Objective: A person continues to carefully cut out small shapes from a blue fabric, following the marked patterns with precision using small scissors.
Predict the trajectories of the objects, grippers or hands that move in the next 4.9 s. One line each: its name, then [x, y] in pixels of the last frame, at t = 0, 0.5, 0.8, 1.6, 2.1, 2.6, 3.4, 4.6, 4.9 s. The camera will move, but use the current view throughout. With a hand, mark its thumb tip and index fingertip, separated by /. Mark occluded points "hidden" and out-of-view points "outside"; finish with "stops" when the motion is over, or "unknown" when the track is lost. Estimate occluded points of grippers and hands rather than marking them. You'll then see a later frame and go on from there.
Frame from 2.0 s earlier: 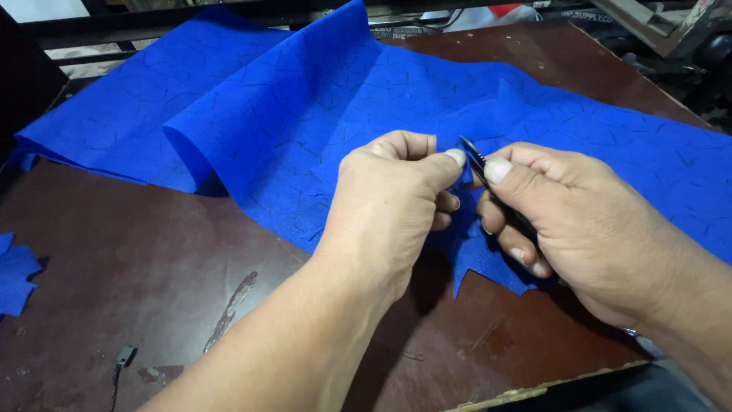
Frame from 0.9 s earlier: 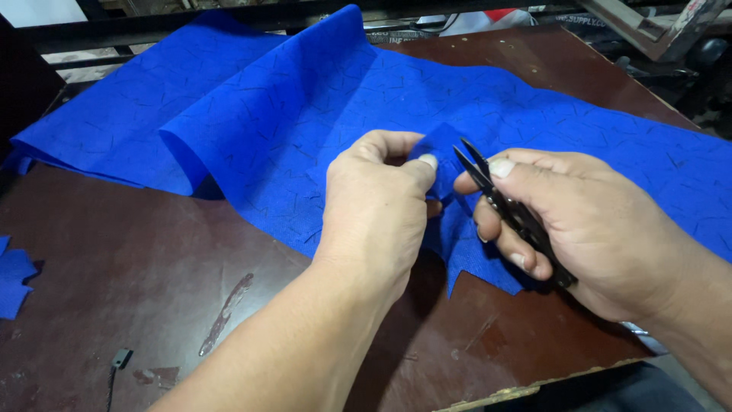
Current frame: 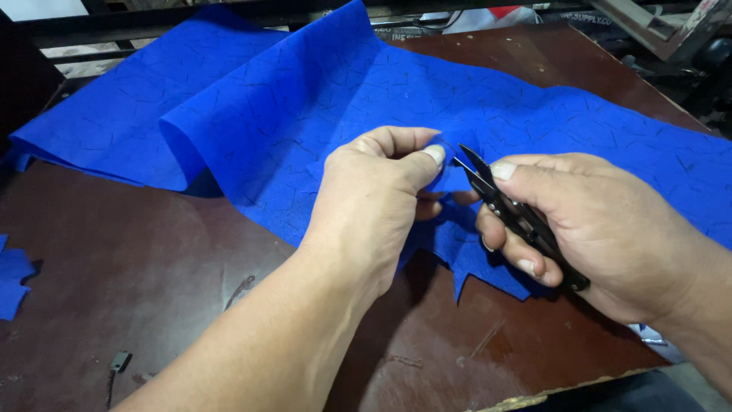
large blue marked fabric sheet: [366, 103] [366, 109] [366, 113] [366, 111] [366, 109] [368, 112] [371, 120] stops
small black scissors: [518, 217] [514, 220] [513, 222] [513, 222] [520, 216] [512, 220] [520, 214] [502, 217] [505, 220]
small blue fabric cutout: hidden hidden hidden hidden hidden hidden [405, 132] [255, 142] [46, 239]
left hand: [442, 148]/[445, 140] [450, 161]/[448, 158] [453, 163]/[451, 161] [457, 168]/[453, 163] [452, 162]/[440, 147] [453, 168]/[444, 163] [401, 140]/[386, 112] [250, 135]/[257, 154] [18, 231]/[19, 217]
right hand: [500, 168]/[489, 236] [489, 170]/[487, 234] [486, 169]/[493, 231] [485, 168]/[497, 229] [493, 163]/[476, 193] [483, 169]/[489, 230] [501, 159]/[469, 191] [486, 182]/[452, 197] [491, 188]/[459, 199]

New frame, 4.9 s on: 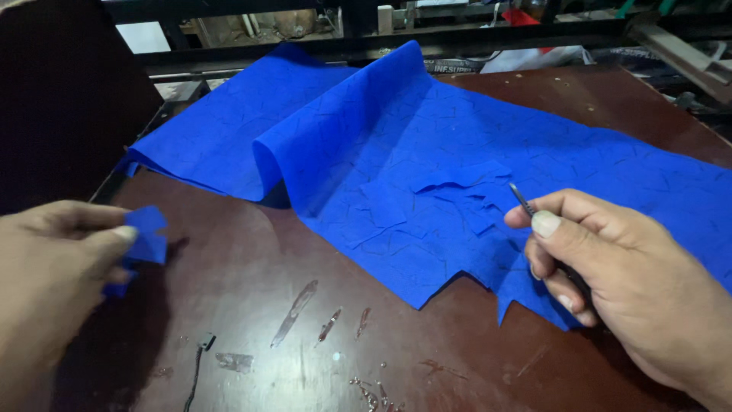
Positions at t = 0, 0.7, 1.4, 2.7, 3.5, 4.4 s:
large blue marked fabric sheet: [429, 158] [429, 158] [419, 156] [456, 149] [467, 137] [459, 152]
small black scissors: [551, 250] [559, 264] [585, 251] [699, 239] outside [684, 225]
left hand: [129, 226]/[130, 215] [294, 224]/[302, 212] [450, 277]/[417, 253] [592, 299]/[579, 294] [514, 130]/[545, 139] [700, 205]/[694, 184]
right hand: [539, 219]/[506, 226] [535, 221]/[503, 242] [566, 205]/[527, 209] [657, 254]/[652, 234] outside [631, 150]/[641, 159]

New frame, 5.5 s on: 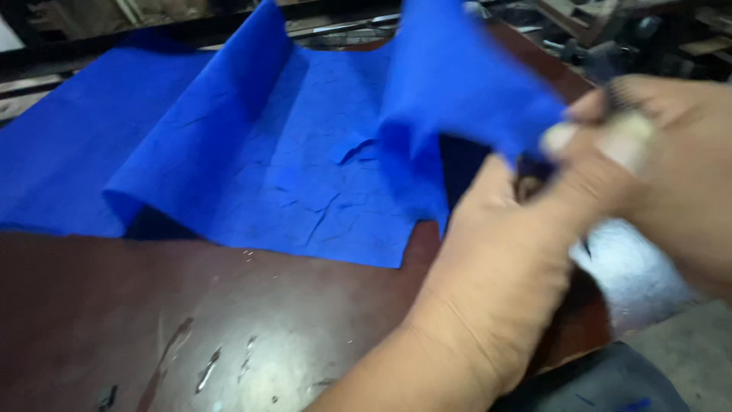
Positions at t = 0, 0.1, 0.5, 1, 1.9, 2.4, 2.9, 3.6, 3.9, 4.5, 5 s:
large blue marked fabric sheet: [343, 120] [354, 117] [355, 115] [353, 113] [354, 110] [353, 114] [336, 120] [359, 123] [352, 121] [345, 135] [352, 131]
small black scissors: [615, 97] [597, 133] [666, 210] [676, 123] hidden hidden [567, 133] [627, 214] [588, 233] [549, 213] [553, 259]
left hand: [625, 136]/[601, 106] [510, 95]/[562, 130] [472, 109]/[493, 115] [460, 108]/[489, 124] [408, 149]/[414, 170] [402, 217]/[371, 224] [485, 183]/[488, 263] [396, 135]/[424, 157] [421, 156]/[420, 158] [466, 142]/[480, 176] [449, 150]/[458, 183]
right hand: [547, 140]/[553, 143] [536, 156]/[521, 158] [626, 123]/[620, 151] [605, 136]/[594, 119] [661, 142]/[660, 119] [630, 127]/[616, 88] [520, 97]/[491, 59] [591, 179]/[558, 148] [590, 162]/[510, 202] [503, 164]/[520, 166] [517, 192]/[482, 217]

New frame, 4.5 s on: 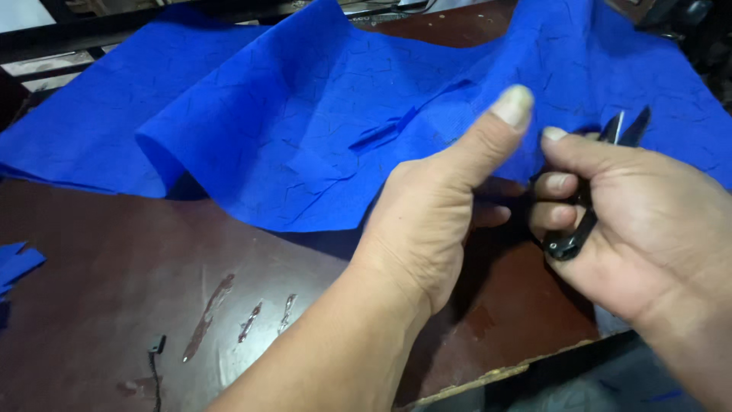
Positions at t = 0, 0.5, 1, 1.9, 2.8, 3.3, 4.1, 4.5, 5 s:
small black scissors: [590, 189] [592, 236] [585, 231] [589, 222] [590, 222] [590, 222] [588, 212] [586, 211] [658, 210]
left hand: [517, 103]/[523, 145] [489, 120]/[497, 155] [481, 136]/[487, 168] [504, 136]/[512, 191] [509, 137]/[520, 187] [511, 137]/[523, 189] [517, 138]/[522, 196] [519, 138]/[525, 197] [509, 156]/[524, 183]
right hand: [542, 137]/[561, 140] [557, 167]/[517, 192] [571, 158]/[521, 200] [580, 156]/[532, 187] [575, 161]/[535, 186] [576, 162]/[540, 185] [574, 146]/[571, 188] [567, 146]/[572, 181] [624, 147]/[567, 182]

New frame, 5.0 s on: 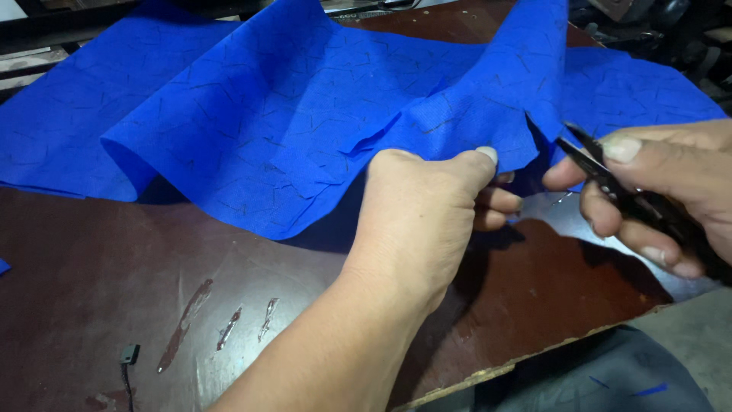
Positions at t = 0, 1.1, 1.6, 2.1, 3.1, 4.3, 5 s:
large blue marked fabric sheet: [368, 101] [336, 102] [337, 104] [337, 104] [337, 102] [340, 101] [358, 99]
small black scissors: [640, 204] [563, 181] [554, 174] [550, 174] [512, 164] [565, 199] [580, 218]
left hand: [493, 151]/[509, 178] [440, 169]/[431, 191] [454, 173]/[449, 200] [454, 172]/[448, 200] [454, 173]/[445, 195] [458, 175]/[441, 198] [461, 157]/[438, 159]
right hand: [608, 141]/[552, 177] [521, 155]/[494, 205] [505, 154]/[497, 207] [500, 156]/[498, 207] [505, 154]/[507, 204] [512, 167]/[498, 218] [542, 153]/[495, 206]

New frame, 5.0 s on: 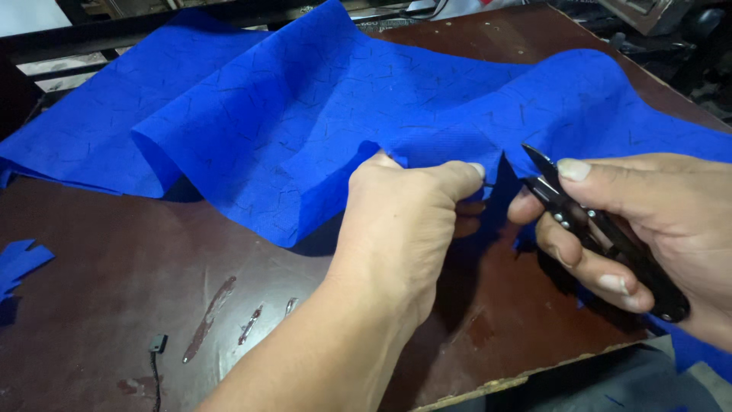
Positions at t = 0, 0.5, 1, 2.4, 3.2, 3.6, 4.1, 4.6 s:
large blue marked fabric sheet: [383, 109] [378, 109] [377, 107] [369, 109] stops
small black scissors: [600, 232] [573, 228] [567, 228] [552, 222] [540, 219] [538, 218] [538, 212] [536, 210]
left hand: [481, 168]/[459, 168] [474, 155]/[475, 177] [460, 145]/[444, 158] [455, 137]/[442, 161] [458, 138]/[456, 170] [459, 141]/[453, 167] [474, 149]/[461, 183] [478, 153]/[464, 192]
right hand: [563, 166]/[513, 217] [536, 167]/[494, 222] [535, 170]/[493, 226] [518, 163]/[484, 214] [505, 164]/[493, 215] [501, 162]/[491, 209] [502, 150]/[513, 224] [502, 150]/[509, 218]

